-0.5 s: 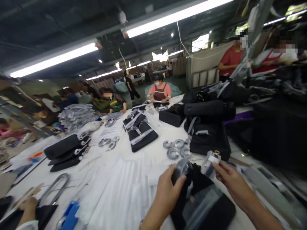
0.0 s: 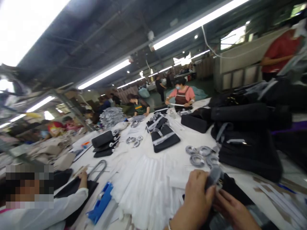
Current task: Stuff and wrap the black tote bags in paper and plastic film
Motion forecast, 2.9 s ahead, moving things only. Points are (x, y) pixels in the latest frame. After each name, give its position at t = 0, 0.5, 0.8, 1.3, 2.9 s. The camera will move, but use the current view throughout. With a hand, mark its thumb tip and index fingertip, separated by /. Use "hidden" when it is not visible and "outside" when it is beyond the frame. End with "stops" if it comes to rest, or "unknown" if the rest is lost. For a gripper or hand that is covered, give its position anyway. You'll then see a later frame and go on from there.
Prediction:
black tote bag with film-wrapped handles: (233, 208) (226, 203) (239, 224) (240, 218) (234, 193)
left hand: (212, 188)/(212, 175) (216, 192)/(212, 179) (209, 186)/(208, 175) (211, 192)/(211, 178) (199, 173)/(196, 170)
right hand: (211, 190)/(205, 187) (214, 191)/(209, 184) (218, 187)/(210, 182) (216, 184)/(208, 182) unknown

